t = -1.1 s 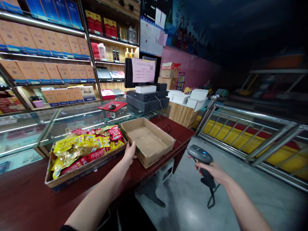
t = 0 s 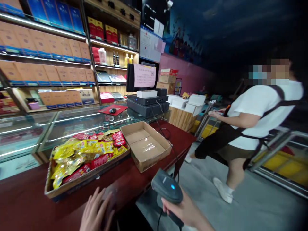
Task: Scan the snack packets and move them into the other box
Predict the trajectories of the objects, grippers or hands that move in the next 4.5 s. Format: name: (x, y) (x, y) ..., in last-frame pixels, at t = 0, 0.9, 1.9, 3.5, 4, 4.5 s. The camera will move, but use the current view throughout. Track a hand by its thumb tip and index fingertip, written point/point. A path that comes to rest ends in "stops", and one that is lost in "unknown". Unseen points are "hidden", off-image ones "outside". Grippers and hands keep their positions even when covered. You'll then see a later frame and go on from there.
gray handheld barcode scanner: (168, 191) (137, 223) (113, 206) outside outside outside
left hand: (110, 210)/(113, 190) outside/(66, 220) outside/(117, 206) outside/(94, 219) outside/(100, 218) outside/(90, 219)
right hand: (162, 198)/(163, 197) outside (115, 224)/(115, 198) unknown

